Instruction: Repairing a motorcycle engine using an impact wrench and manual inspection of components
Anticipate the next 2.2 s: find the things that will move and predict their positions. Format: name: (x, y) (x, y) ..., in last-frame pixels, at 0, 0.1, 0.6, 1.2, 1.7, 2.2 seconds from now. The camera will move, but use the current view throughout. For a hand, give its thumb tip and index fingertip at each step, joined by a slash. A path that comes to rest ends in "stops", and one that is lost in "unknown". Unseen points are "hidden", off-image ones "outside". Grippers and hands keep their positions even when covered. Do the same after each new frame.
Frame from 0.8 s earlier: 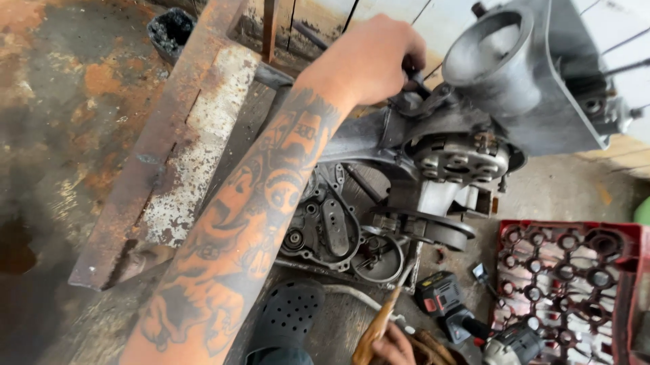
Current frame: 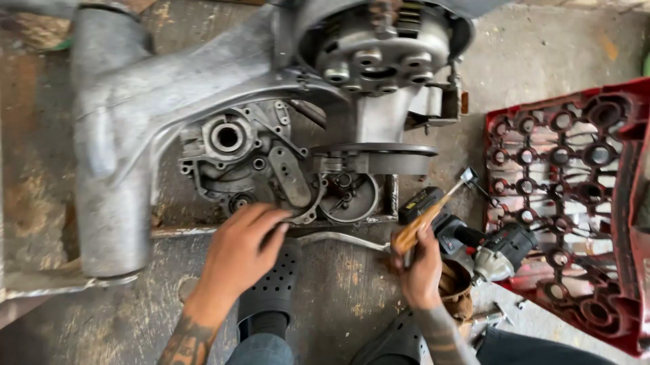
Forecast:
wooden-handled screwdriver: (431, 214) (453, 195) (418, 137) (414, 128) stops
small dark metal tool: (269, 235) (258, 236) (217, 235) (232, 222) (266, 236) (362, 245)
left hand: (282, 226)/(290, 214) (273, 231)/(277, 216) (235, 240)/(234, 221) (247, 230)/(244, 211) (283, 242)/(282, 224) (375, 245)/(382, 233)
right hand: (423, 227)/(409, 229) (431, 200)/(415, 204) (410, 145)/(418, 149) (381, 263)/(387, 252) (505, 293)/(519, 282) (446, 261)/(466, 238)

